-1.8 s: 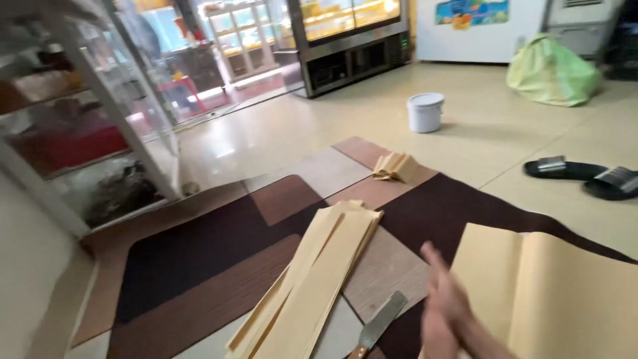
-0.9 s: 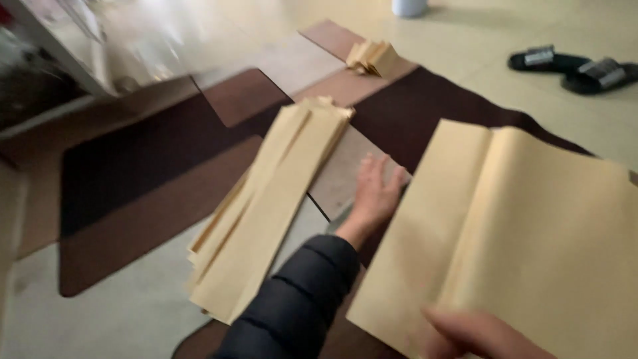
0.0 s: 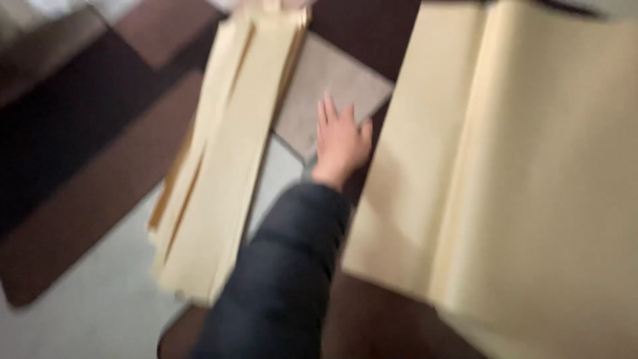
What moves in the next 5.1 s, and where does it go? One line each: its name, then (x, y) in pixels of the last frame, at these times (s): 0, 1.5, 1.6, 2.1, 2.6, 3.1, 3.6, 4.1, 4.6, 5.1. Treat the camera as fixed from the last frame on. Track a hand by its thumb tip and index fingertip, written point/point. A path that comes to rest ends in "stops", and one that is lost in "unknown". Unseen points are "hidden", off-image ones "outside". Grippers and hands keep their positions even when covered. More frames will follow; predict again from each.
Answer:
large kraft paper sheet: (493, 160) (493, 160) (493, 160) (494, 150) (480, 155) (496, 155) (514, 170) (510, 182) (514, 186) (513, 188)
left hand: (369, 123)/(351, 106) (363, 139)/(349, 121) (360, 157)/(346, 139) (368, 265)/(346, 243) (363, 255)/(343, 239) (385, 284)/(393, 250) (401, 292)/(401, 252) (388, 282)/(396, 249) (392, 288)/(398, 253) (394, 290)/(399, 253)
right hand: (436, 81)/(418, 72) outside (501, 303)/(483, 256) (406, 262)/(410, 225) (400, 268)/(397, 230) (406, 234)/(408, 223) (414, 228)/(430, 240) (424, 235)/(440, 248) (429, 238)/(445, 251) (429, 240)/(446, 252)

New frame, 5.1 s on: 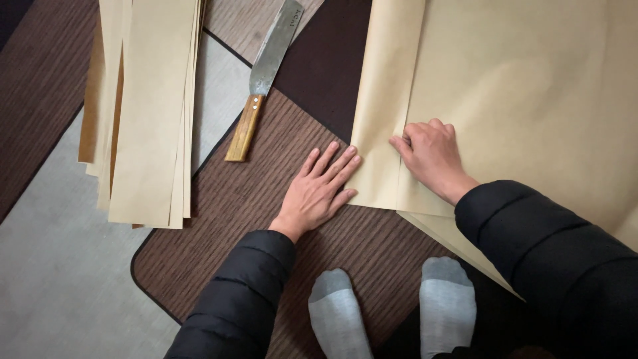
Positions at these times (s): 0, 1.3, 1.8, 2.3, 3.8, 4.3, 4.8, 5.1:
large kraft paper sheet: (483, 75) (478, 48) (464, 37) (472, 54) (470, 2) (464, 22) (465, 6) (476, 47)
left hand: (357, 193)/(362, 157) (335, 200)/(340, 166) (335, 201)/(339, 167) (334, 217)/(340, 182) unknown
right hand: (393, 141)/(410, 151) (366, 165)/(366, 147) (344, 142)/(334, 118) (344, 134)/(344, 94) outside outside (331, 83)/(343, 43) (362, 147)/(357, 113)

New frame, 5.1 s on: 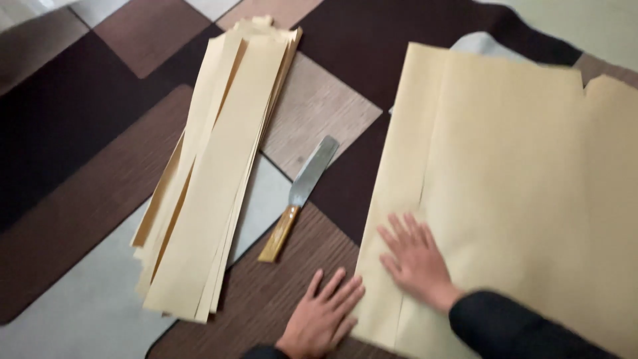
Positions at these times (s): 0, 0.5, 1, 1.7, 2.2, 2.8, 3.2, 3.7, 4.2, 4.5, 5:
wooden-handled knife: (299, 195) (299, 195) (299, 195) (324, 326) (336, 344) (330, 309) (328, 308) (325, 311) (319, 316) (321, 301) (321, 277)
large kraft paper sheet: (478, 194) (463, 173) (455, 170) (451, 174) (447, 174) (439, 173) (437, 172) (438, 170) (439, 169) stops
left hand: (357, 318)/(365, 287) (359, 281)/(360, 256) (339, 281)/(336, 259) (318, 354)/(307, 333) outside/(322, 352) (334, 331)/(319, 316) (332, 329)/(317, 314) (329, 336)/(314, 321) (321, 338)/(307, 322) (322, 325)/(308, 311) (321, 299)/(310, 284)
right hand: (382, 256)/(379, 225) (378, 215)/(379, 186) (369, 214)/(376, 182) (365, 213)/(366, 182) (365, 213)/(366, 181) (362, 214)/(367, 181) (362, 215)/(367, 181) (361, 216)/(367, 181) (361, 216)/(367, 181) (361, 217)/(367, 181) (363, 217)/(373, 176)

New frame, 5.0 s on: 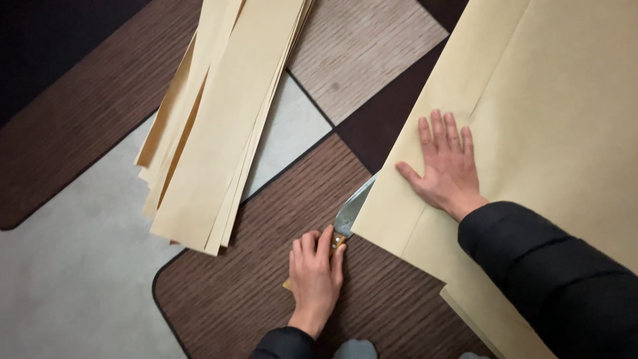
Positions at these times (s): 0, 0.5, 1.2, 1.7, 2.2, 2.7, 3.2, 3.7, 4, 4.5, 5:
wooden-handled knife: (345, 223) (358, 183) (364, 158) (364, 158) (368, 163) (373, 155) (389, 107) (416, 51) (430, 18) outside (361, 95)
large kraft paper sheet: (518, 115) (527, 115) (542, 126) (551, 111) (548, 130) (547, 129) (544, 132) (550, 144) (541, 145) (536, 148) (535, 141)
left hand: (342, 245)/(331, 228) (351, 204)/(341, 187) (400, 209)/(400, 191) (397, 207)/(398, 192) (364, 180)/(350, 165) (366, 174)/(354, 158) (381, 125)/(372, 109) (411, 71)/(399, 53) (424, 43)/(412, 24) (443, 2)/outside (354, 117)/(342, 95)
right hand: (400, 163)/(421, 117) (399, 165)/(426, 116) (413, 147)/(425, 118) (454, 38)/(464, 11) (455, 42)/(468, 11) (454, 42)/(468, 11) (454, 40)/(471, 9) (449, 48)/(475, 12) (449, 46)/(472, 14) (446, 48)/(470, 18) (457, 46)/(464, 39)

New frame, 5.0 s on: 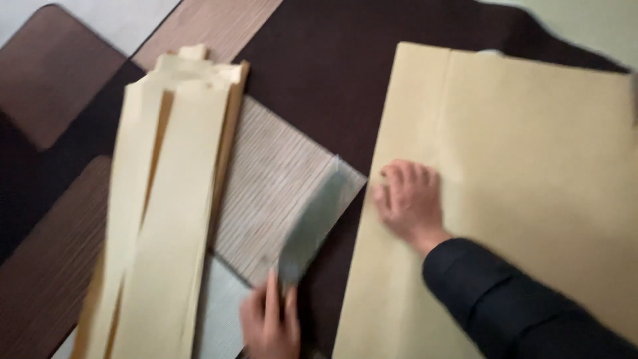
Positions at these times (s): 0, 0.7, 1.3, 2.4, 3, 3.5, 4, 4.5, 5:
wooden-handled knife: (292, 265) (274, 336) hidden (275, 349) stops
large kraft paper sheet: (493, 219) (469, 211) (472, 206) (472, 206) (494, 209) (461, 212) (441, 202) (448, 215) (446, 218)
long kraft paper strip: (394, 214) (385, 251) (336, 260) (136, 354) outside stops
left hand: (291, 288)/(271, 272) (299, 358)/(271, 332) (271, 342)/(274, 332) outside outside outside outside outside outside
right hand: (379, 186)/(385, 174) (398, 321)/(392, 290) (346, 324)/(363, 290) (172, 294)/(217, 235) outside/(409, 325) outside/(388, 342) outside outside outside

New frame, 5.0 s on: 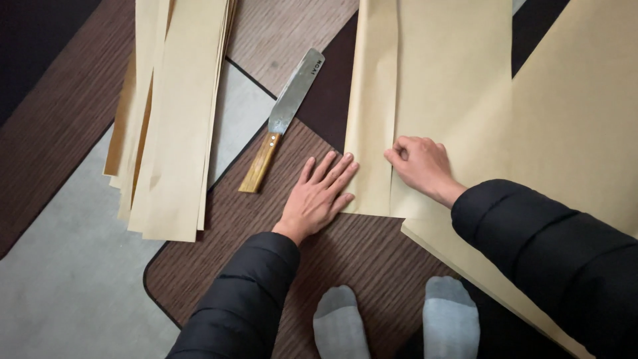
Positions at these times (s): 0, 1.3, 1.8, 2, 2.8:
large kraft paper sheet: (434, 80) (436, 82) (437, 74) (442, 70) (447, 77)
left hand: (353, 198)/(357, 164) (355, 200)/(355, 164) (355, 200)/(355, 164) (355, 200)/(355, 167) (351, 218)/(354, 183)
right hand: (386, 153)/(395, 162) (387, 156)/(399, 166) (383, 162)/(390, 160) (352, 196)/(342, 163) (355, 145)/(345, 118)

